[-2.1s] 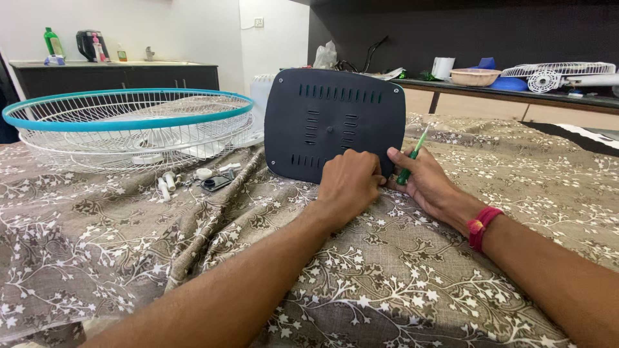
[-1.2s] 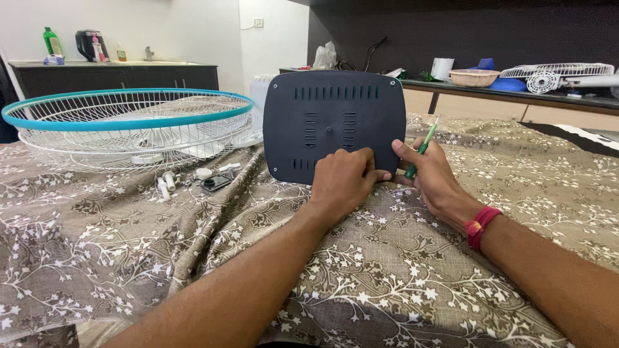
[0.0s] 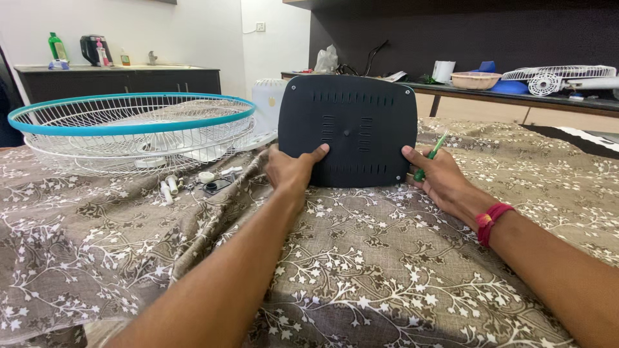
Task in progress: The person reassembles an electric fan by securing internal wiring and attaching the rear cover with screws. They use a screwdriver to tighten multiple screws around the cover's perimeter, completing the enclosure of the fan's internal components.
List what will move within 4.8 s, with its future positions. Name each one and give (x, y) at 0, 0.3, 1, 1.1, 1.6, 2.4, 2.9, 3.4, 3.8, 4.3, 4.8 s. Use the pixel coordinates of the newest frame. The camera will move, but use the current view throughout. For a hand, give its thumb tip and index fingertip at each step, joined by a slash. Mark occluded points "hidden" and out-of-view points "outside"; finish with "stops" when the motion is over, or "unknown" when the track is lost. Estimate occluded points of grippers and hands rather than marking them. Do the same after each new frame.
green screwdriver: (430, 157) (440, 140) (426, 187) (425, 187) (425, 187) (422, 182) (429, 188) (427, 189) (426, 188) (416, 183) (414, 181)
left hand: (327, 151)/(287, 151) (326, 151)/(298, 159) (338, 154)/(301, 156) (337, 154)/(300, 156) (338, 155)/(298, 156) (338, 154)/(299, 152) (338, 153)/(299, 153) (336, 154)/(300, 152) (336, 155)/(302, 156) (334, 156)/(310, 161) (330, 156)/(311, 158)
right hand: (404, 149)/(406, 156) (435, 144)/(437, 165) (432, 184)/(435, 188) (433, 186)/(433, 189) (432, 187)/(435, 187) (427, 182)/(435, 185) (438, 192)/(432, 184) (419, 194)/(433, 195) (435, 190)/(435, 191) (421, 191)/(429, 203) (428, 184)/(427, 189)

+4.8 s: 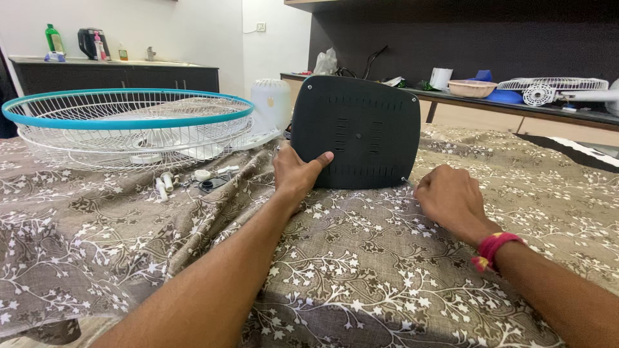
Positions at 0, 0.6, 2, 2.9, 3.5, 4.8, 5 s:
green screwdriver: (413, 186) (413, 183) (414, 183) (435, 195) (430, 195) (418, 182) (418, 181)
right hand: (427, 190)/(426, 195) (429, 187)/(425, 188) (412, 189)/(421, 192) (426, 177)/(414, 181) (412, 175)/(408, 183) (428, 185)/(422, 180) (431, 192)/(425, 185)

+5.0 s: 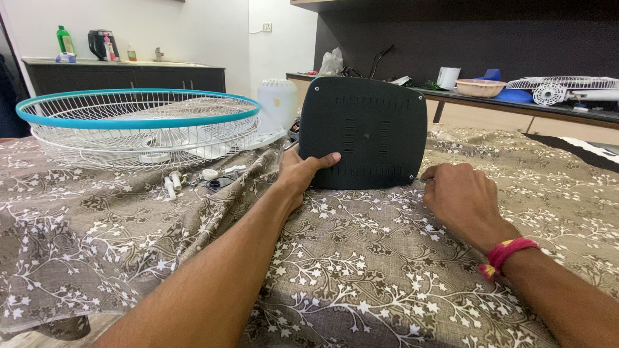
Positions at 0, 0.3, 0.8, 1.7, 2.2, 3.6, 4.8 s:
turquoise fan base with black cover: (364, 134) (365, 133) (365, 132) (394, 132) (412, 142) (458, 133) (458, 133)
green screwdriver: (424, 180) (423, 179) (427, 180) (452, 168) (460, 105) (425, 167) (394, 171)
left hand: (338, 162)/(325, 150) (338, 167)/(325, 158) (339, 170)/(319, 155) (360, 177)/(363, 157) (375, 207)/(389, 173) (329, 178)/(338, 170) (323, 175)/(317, 177)
right hand: (437, 191)/(431, 184) (433, 190)/(440, 191) (428, 181)/(418, 188) (437, 142)/(449, 153) (429, 104)/(459, 93) (400, 185)/(416, 181) (391, 174)/(392, 173)

